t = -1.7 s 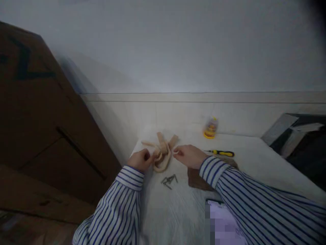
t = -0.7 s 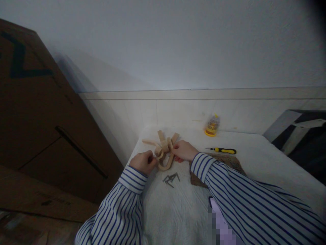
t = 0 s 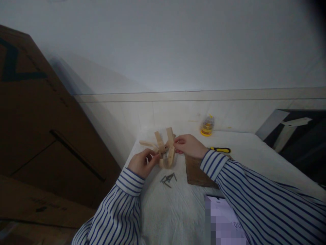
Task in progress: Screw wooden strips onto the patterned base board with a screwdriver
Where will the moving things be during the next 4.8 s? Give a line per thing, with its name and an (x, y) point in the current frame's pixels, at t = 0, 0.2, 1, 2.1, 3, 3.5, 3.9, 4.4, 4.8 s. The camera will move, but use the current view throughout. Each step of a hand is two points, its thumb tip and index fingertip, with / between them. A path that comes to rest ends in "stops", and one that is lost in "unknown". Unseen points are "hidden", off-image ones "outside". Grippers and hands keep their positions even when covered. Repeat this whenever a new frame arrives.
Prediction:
curved wooden hook strip: (171, 149) (172, 147) (184, 153) (201, 155) (197, 158) stops
left hand: (159, 156)/(155, 158) (167, 166)/(161, 155) (181, 174)/(180, 166) (194, 180)/(189, 173) (199, 179)/(195, 172) (195, 177)/(196, 175) (198, 174)/(199, 176) (199, 174)/(202, 175) (199, 174)/(203, 175)
right hand: (173, 145)/(172, 147) (176, 144)/(173, 145) (186, 146)/(184, 146) (200, 142)/(197, 131) (196, 145)/(193, 136) stops

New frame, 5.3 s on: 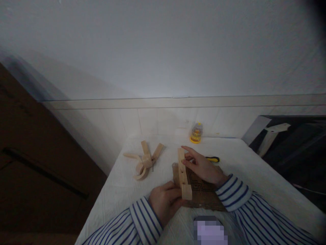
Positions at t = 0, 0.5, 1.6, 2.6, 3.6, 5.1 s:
small metal screw: (153, 167) (153, 167) (153, 167) hidden (152, 163) (181, 159)
left hand: (186, 200)/(189, 197) (179, 203)/(184, 187) (145, 189)/(145, 193) (142, 190)/(146, 191) (147, 191)/(148, 188) (173, 164)/(175, 162)
right hand: (184, 161)/(181, 148) (184, 161)/(182, 147) (176, 173)/(175, 177) unknown

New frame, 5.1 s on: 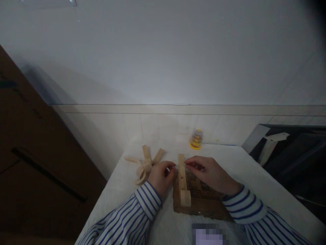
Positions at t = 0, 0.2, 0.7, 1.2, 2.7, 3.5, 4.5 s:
small metal screw: (181, 165) (182, 169) (181, 174) stops
left hand: (173, 169)/(176, 167) (172, 172)/(175, 171) (174, 176)/(176, 174) (175, 177)/(178, 174) (181, 182)/(182, 175) (182, 182)/(183, 175) (183, 182)/(180, 171)
right hand: (188, 167)/(184, 165) (186, 170)/(182, 170) (184, 175)/(180, 175) (184, 176)/(181, 177) (184, 177)/(181, 180) (183, 177)/(180, 180) (185, 178)/(180, 176)

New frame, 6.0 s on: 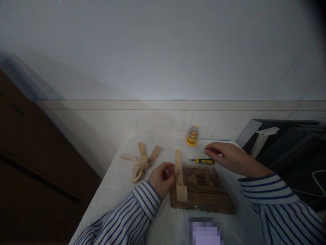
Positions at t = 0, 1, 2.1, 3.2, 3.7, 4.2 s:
yellow and black screwdriver: (203, 161) (203, 161) (204, 160) (208, 145) (192, 155) (185, 158)
left hand: (176, 175)/(175, 168) (180, 179)/(178, 169) (180, 180)/(179, 171) stops
right hand: (206, 153)/(205, 152) (215, 162)/(212, 156) (211, 163)/(209, 161) (212, 143)/(211, 137) (194, 154)/(190, 143) (188, 158)/(183, 147)

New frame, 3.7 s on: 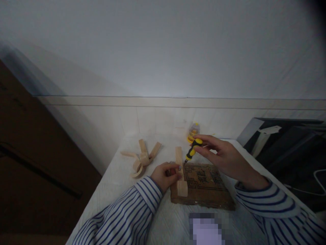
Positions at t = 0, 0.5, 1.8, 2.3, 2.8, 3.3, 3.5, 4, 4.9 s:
yellow and black screwdriver: (193, 150) (187, 153) (185, 153) stops
right hand: (196, 149)/(191, 138) (189, 153)/(184, 142) (187, 154)/(181, 143) (185, 155)/(181, 145) stops

